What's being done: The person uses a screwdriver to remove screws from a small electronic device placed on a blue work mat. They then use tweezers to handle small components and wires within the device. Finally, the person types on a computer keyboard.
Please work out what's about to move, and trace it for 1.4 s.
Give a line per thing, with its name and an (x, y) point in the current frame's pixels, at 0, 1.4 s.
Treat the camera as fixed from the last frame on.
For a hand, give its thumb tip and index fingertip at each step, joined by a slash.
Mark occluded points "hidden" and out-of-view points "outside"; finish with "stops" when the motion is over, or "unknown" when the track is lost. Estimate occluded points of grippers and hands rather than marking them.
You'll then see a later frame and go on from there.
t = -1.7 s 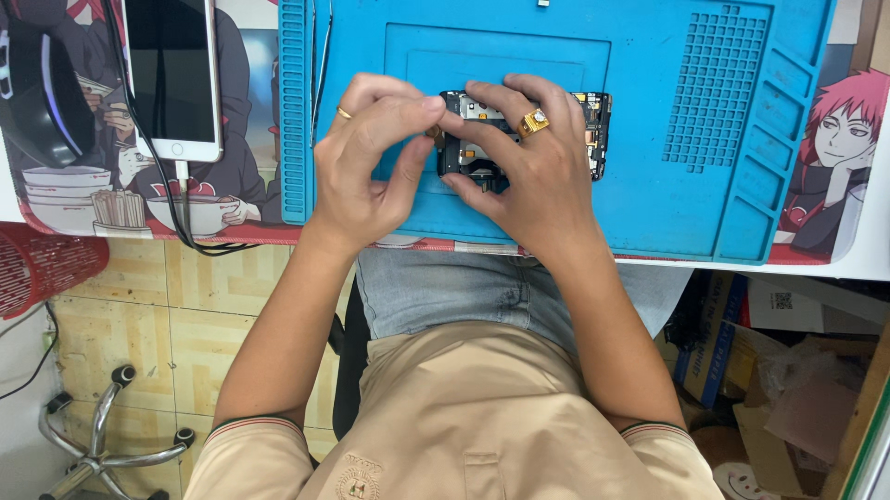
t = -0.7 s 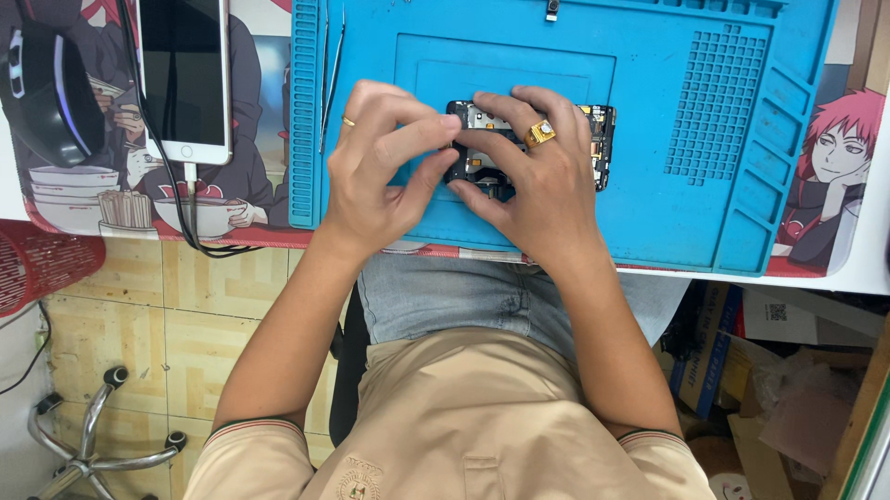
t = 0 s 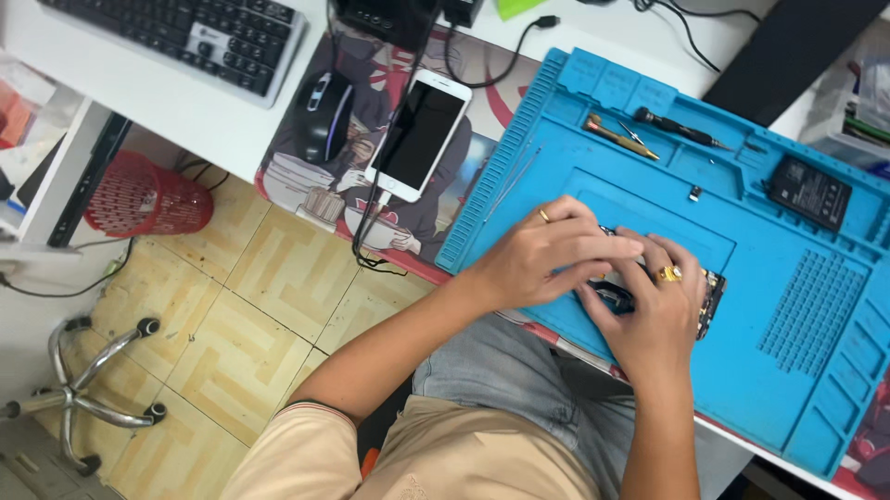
left hand: (612, 261)/(640, 247) (435, 412)/(443, 405)
right hand: (582, 281)/(602, 257) (286, 141)/(287, 97)

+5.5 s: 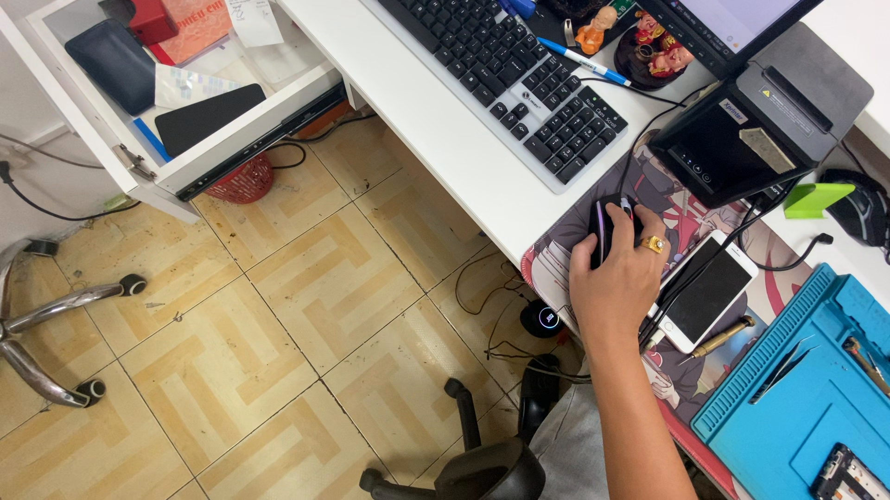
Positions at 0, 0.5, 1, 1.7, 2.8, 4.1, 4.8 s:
right hand: (593, 241)/(609, 209) (594, 242)/(609, 211) (592, 236)/(606, 205) (598, 236)/(618, 204) (560, 198)/(584, 172) (439, 30)/(476, 21) (434, 26)/(460, 9)

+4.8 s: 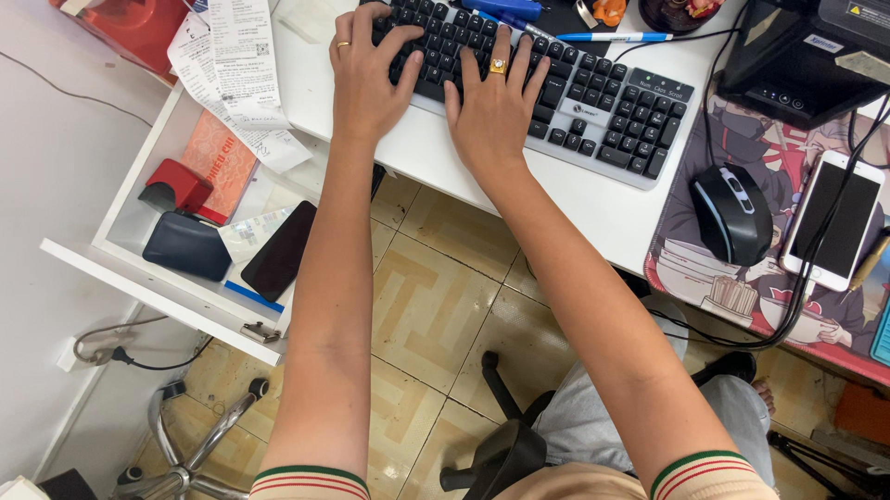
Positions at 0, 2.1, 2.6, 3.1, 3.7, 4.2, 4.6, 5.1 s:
left hand: (418, 50)/(421, 34) (410, 51)/(413, 39) (390, 56)/(409, 43) (400, 54)/(431, 49) (395, 58)/(435, 50) (390, 56)/(406, 43) (390, 57)/(407, 48) (396, 56)/(411, 32)

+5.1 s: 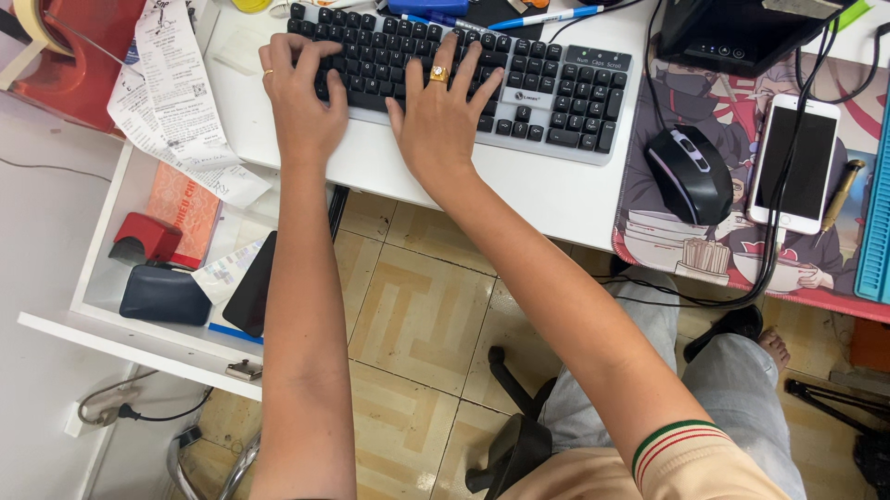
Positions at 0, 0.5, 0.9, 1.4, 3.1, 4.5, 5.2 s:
left hand: (330, 76)/(339, 50) (333, 67)/(336, 56) (332, 70)/(338, 67) (334, 69)/(338, 67) (326, 58)/(328, 60) (319, 85)/(329, 71) (331, 79)/(331, 53)
right hand: (389, 98)/(420, 71) (384, 99)/(424, 65) (386, 101)/(424, 59) (382, 115)/(415, 73) outside (395, 92)/(426, 62) (398, 93)/(418, 80)

